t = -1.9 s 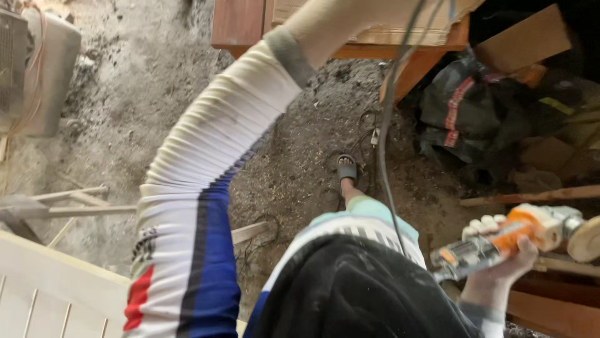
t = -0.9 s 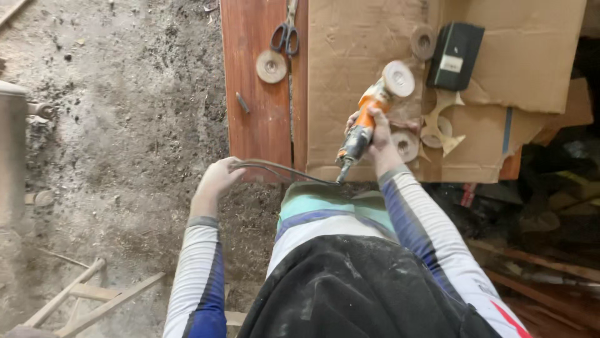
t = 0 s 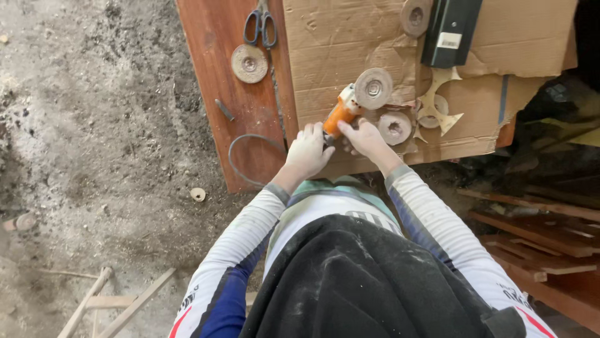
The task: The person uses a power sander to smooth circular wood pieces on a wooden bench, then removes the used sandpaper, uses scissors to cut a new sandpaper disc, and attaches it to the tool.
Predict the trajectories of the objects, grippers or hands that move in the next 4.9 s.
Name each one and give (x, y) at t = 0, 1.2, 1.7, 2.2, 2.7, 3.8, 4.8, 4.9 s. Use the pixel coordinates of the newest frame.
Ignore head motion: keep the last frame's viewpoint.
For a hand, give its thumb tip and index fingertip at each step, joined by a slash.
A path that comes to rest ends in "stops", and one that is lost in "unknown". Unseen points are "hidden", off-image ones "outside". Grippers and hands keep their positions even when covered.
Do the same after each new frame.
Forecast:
orange angle grinder with cord: (343, 115) (335, 128) (333, 133) (336, 128) (334, 132) (344, 121) (347, 129) (351, 131)
sanding disc with yellow P80 back: (373, 88) (362, 99) (363, 98) (364, 96) hidden (372, 98) (371, 110) (378, 115)
left hand: (333, 146)/(322, 126) (330, 161)/(314, 143) (330, 161)/(313, 144) (330, 161)/(314, 143) (331, 159)/(315, 142) (371, 85)/(361, 80) (367, 133)/(356, 100) (368, 133)/(358, 101)
right hand: (341, 124)/(348, 130) (380, 102)/(397, 84) (337, 116)/(355, 72) (388, 133)/(423, 102) (338, 112)/(356, 71) (401, 150)/(436, 125) (375, 89)/(386, 93) (386, 87)/(382, 95)

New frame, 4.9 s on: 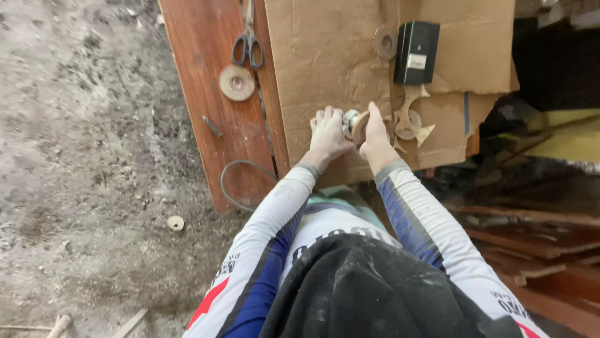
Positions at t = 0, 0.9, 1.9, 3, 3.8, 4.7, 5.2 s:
orange angle grinder with cord: (336, 143) (328, 137) (333, 136) (332, 134) (329, 124) (330, 135) (329, 135)
sanding disc with yellow P80 back: (360, 127) (359, 113) (354, 125) (356, 122) (354, 112) (346, 116) (344, 120)
worn pale sandpaper disc: (382, 138) (382, 138) hidden hidden (380, 130) (353, 116) (352, 122)
left hand: (352, 144)/(341, 114) (350, 134)/(338, 109) (351, 136)/(339, 109) (348, 132)/(339, 108) (345, 130)/(339, 108) (349, 136)/(339, 108) (351, 135)/(338, 110)
right hand: (366, 101)/(361, 109) (344, 102)/(364, 104) (370, 90)/(363, 108) (379, 95)/(367, 110) (382, 135)/(393, 133) (354, 83)/(361, 92) (359, 80)/(359, 101)

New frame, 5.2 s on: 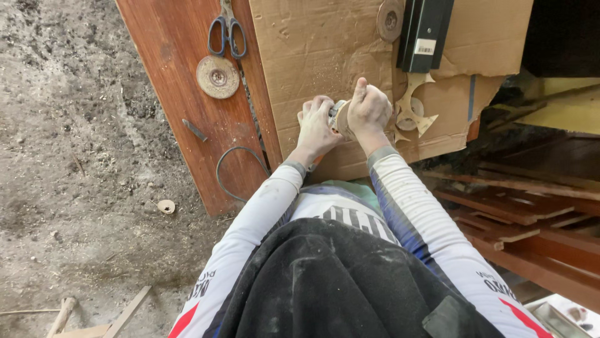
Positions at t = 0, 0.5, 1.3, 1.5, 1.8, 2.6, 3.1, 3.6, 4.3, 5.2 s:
orange angle grinder with cord: (326, 134) (320, 129) (315, 140) (324, 143) (333, 156) (322, 169) (320, 175) (321, 174) (310, 247) (310, 247)
sanding disc with yellow P80 back: (342, 119) (340, 114) (350, 108) (347, 107) (357, 129) (350, 117) (349, 117) (350, 113) (329, 156) (292, 189)
worn pale sandpaper disc: (351, 118) (347, 113) (372, 111) (380, 155) stops
left hand: (350, 135)/(336, 106) (345, 127)/(334, 105) (337, 122)/(333, 103) (336, 127)/(330, 109) (339, 130)/(332, 108) (329, 150)/(307, 106) (317, 173)/(301, 136) (316, 173)/(302, 135) (342, 180)/(325, 156) (307, 219)/(284, 200)
right hand: (360, 76)/(359, 96) (351, 75)/(353, 96) (370, 83)/(379, 86) (383, 107)/(388, 94) (360, 125)/(349, 99) (342, 143)/(358, 99) (345, 140)/(354, 101) (345, 136)/(357, 92) (346, 158)/(324, 147) (312, 191)/(301, 189)

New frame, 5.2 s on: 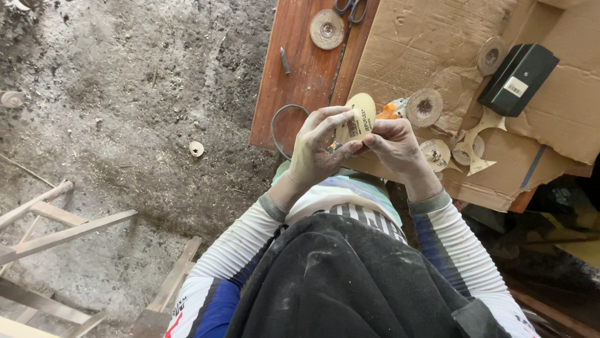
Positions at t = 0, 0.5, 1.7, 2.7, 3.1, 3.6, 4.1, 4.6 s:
sanding disc with yellow P80 back: (356, 119) (360, 120) (362, 111) (364, 121) (363, 120) (345, 103) (301, 93) (353, 107)
left hand: (360, 145)/(351, 114) (362, 150)/(358, 113) (362, 127)/(355, 103) (364, 134)/(360, 112) (366, 134)/(362, 112) (349, 112)/(343, 96) (291, 95)/(295, 93) (350, 120)/(347, 104)
right hand: (368, 138)/(357, 136) (385, 134)/(367, 133) (376, 125)/(365, 137) (383, 131)/(367, 141) (385, 131)/(372, 146) (376, 106)/(361, 106) (415, 112)/(412, 104) (390, 120)/(388, 110)

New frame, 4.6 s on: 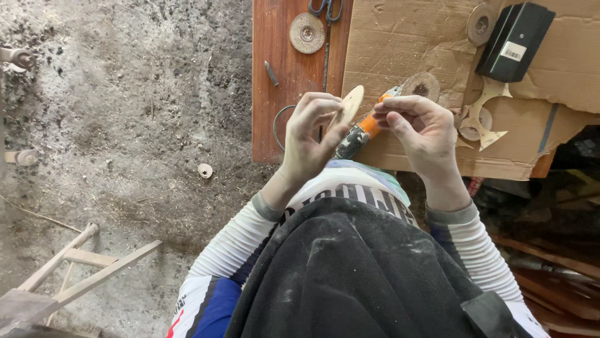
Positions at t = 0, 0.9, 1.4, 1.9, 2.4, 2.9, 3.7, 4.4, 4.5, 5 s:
sanding disc with yellow P80 back: (348, 110) (358, 139) (378, 147) (405, 167) (403, 164) (397, 136) (397, 135) (397, 135) (398, 134) (393, 133)
round beige backing disc: (307, 33) (307, 33) (307, 33) (307, 33) (307, 33) (307, 33) (307, 33) (315, 65) (316, 84) (315, 101)
small metal lock nut: (357, 91) (360, 95) (360, 95) (356, 91) (357, 77) (425, 4) (394, 61) stops
left hand: (347, 125)/(341, 108) (370, 160)/(354, 135) (377, 171)/(372, 149) (352, 103)/(353, 83) (350, 76)/(356, 81) (385, 17)/(399, 21) (308, 55)/(289, 36) (323, 87)/(301, 58) (323, 106)/(308, 82) (311, 132)/(298, 102)
right hand: (389, 115)/(384, 105) (379, 143)/(375, 135) (389, 155)/(387, 148) (415, 170)/(414, 171) (413, 167)/(411, 168) (395, 158)/(401, 152) (399, 156)/(401, 153) (396, 154)/(409, 144) (391, 154)/(416, 137) (389, 152)/(411, 128)

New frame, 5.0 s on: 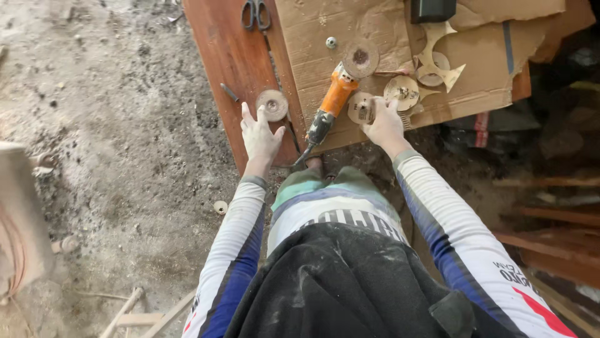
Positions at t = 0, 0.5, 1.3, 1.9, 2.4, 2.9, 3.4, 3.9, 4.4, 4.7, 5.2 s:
sanding disc with yellow P80 back: (363, 108) (363, 103) (382, 98) outside outside outside outside (365, 0) (365, 0) outside (333, 11)
left hand: (282, 131)/(261, 108) (241, 250)/(230, 258) (152, 232)/(156, 250) (116, 147)/(119, 151) (59, 65)/(61, 72) outside outside outside outside outside outside
right hand: (363, 126)/(375, 97) (360, 114)/(375, 87) (364, 118)/(383, 102) outside outside outside outside (224, 23)/(234, 26) (290, 57)/(297, 61) outside (336, 3)/outside

